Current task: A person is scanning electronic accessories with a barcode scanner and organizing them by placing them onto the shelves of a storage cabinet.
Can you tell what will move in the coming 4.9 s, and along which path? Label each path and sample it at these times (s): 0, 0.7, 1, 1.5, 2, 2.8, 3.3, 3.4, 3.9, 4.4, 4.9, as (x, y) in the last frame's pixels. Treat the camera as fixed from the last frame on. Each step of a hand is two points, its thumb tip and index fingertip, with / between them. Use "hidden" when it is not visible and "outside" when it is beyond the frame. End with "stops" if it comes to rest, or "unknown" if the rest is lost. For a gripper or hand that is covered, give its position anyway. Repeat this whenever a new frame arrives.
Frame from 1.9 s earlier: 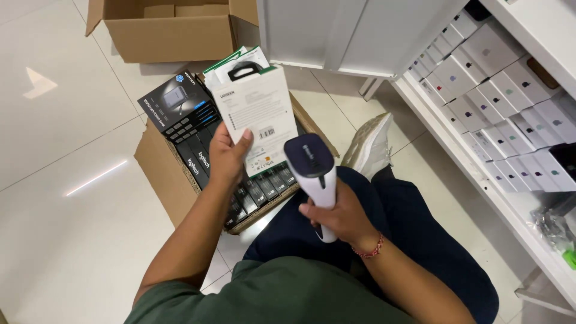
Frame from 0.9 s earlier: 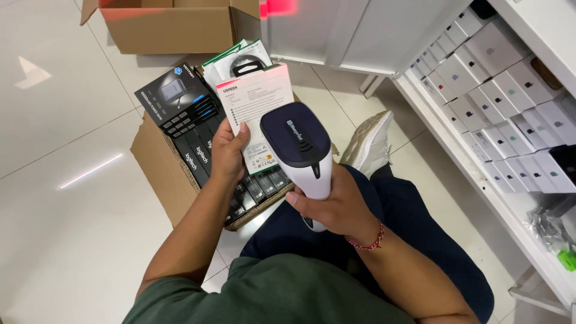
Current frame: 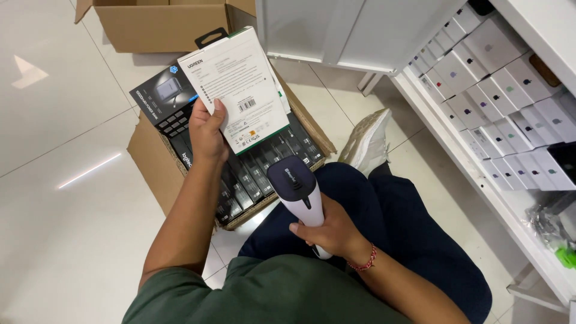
white and navy barcode scanner: (301, 196) (286, 178) (283, 183) (345, 184) (345, 184) (345, 184) (345, 184) (345, 184) (345, 184) (345, 184) (260, 148)
white and green UGREEN adapter box: (236, 90) (229, 108) (240, 111) (282, 119) (405, 169) outside outside outside (574, 11) stops
left hand: (218, 96)/(216, 89) (215, 117)/(210, 98) (223, 119)/(220, 97) (268, 127)/(267, 111) (377, 172)/(381, 154) (348, 146)/(345, 126) (340, 146)/(337, 128) (340, 146)/(337, 129) (317, 135)/(312, 118) (257, 129)/(242, 83) (250, 137)/(259, 107)
right hand: (293, 226)/(297, 216) (280, 187)/(269, 171) (277, 187)/(262, 163) (344, 172)/(346, 151) (428, 191)/(451, 150) outside (550, 68)/outside (547, 68)/(575, 34) (512, 75)/(556, 37) (276, 192)/(271, 159) (292, 196)/(290, 178)

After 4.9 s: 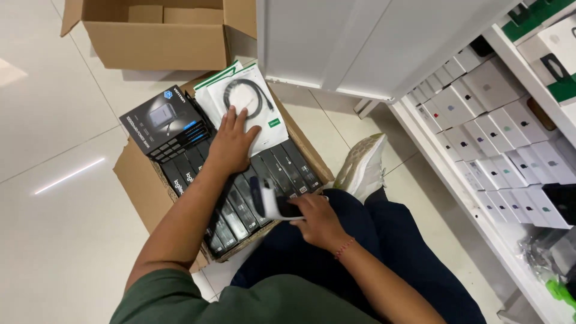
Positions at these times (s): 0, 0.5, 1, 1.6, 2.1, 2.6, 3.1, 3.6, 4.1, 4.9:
white and navy barcode scanner: (274, 202) (337, 217) (369, 237) (380, 242) outside hidden hidden (407, 279) (358, 253) (278, 206)
white pouch with coiled cable: (247, 108) (247, 108) (252, 111) (265, 104) (284, 125) (285, 124) (284, 125) (283, 120) (275, 116) (284, 139)
left hand: (247, 159)/(258, 128) (237, 144)/(255, 132) (235, 148)/(245, 138) (230, 94)/(231, 94) (229, 100)/(238, 100) (236, 107)/(245, 108) (235, 105)/(244, 106) (233, 101)/(242, 102) (226, 104)/(230, 103) (237, 122)/(232, 126)
right hand: (290, 222)/(289, 203) (312, 230)/(318, 211) (315, 234)/(319, 204) (332, 240)/(330, 231) (332, 237)/(336, 238) (326, 229)/(331, 225) (323, 230)/(331, 230) (324, 239)/(330, 234) (302, 236)/(320, 209) (264, 215)/(267, 191)

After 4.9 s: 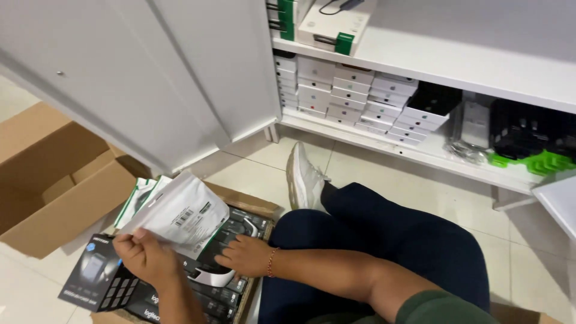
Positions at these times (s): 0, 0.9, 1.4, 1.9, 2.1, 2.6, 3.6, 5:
white and navy barcode scanner: (216, 269) (206, 259) (206, 259) (206, 259) (206, 259) (206, 259) (206, 259) (189, 260)
white pouch with coiled cable: (180, 216) (257, 187) (323, 172) (350, 6) (330, 3) (326, 6) (281, 43) (281, 43)
white pouch with coiled cable: (155, 191) (155, 191) (155, 191) (155, 191) (155, 191) (155, 191) (150, 220) (141, 225)
left hand: (135, 231)/(135, 236) (216, 188)/(220, 188) (264, 187)/(263, 182) (224, 202)/(219, 197) (210, 207)/(205, 201) (211, 206)/(206, 202) (173, 248)/(173, 223) (172, 230)/(176, 228)
right hand: (237, 280)/(223, 259) (292, 195)/(303, 157) (343, 171)/(337, 164) (384, 19)/(388, 19) (360, 20)/(361, 16) (368, 45)/(348, 22) (242, 260)/(212, 252) (255, 259)/(248, 232)

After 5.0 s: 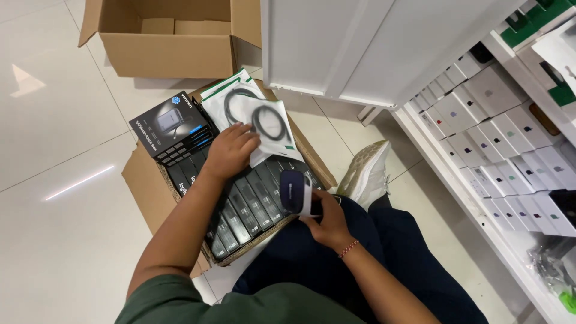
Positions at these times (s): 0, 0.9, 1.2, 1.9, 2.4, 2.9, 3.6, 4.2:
white and navy barcode scanner: (301, 196) (323, 188) (312, 184) (306, 190) (303, 204) (280, 196) (256, 205) (256, 205)
white pouch with coiled cable: (267, 129) (267, 133) (264, 129) (257, 127) (253, 122) (245, 123) (247, 130) (349, 176)
left hand: (257, 142)/(258, 143) (232, 125)/(235, 124) (228, 125)/(233, 126) (217, 119)/(224, 120) (211, 117)/(219, 117) (203, 117)/(210, 117) (209, 126)/(215, 127) (322, 152)/(321, 153)
right hand: (301, 217)/(310, 192) (308, 216)/(318, 205) (298, 213)/(305, 190) (294, 222)/(303, 204) (293, 232)/(303, 214) (278, 220)/(290, 200) (275, 224)/(272, 186) (362, 184)/(384, 158)

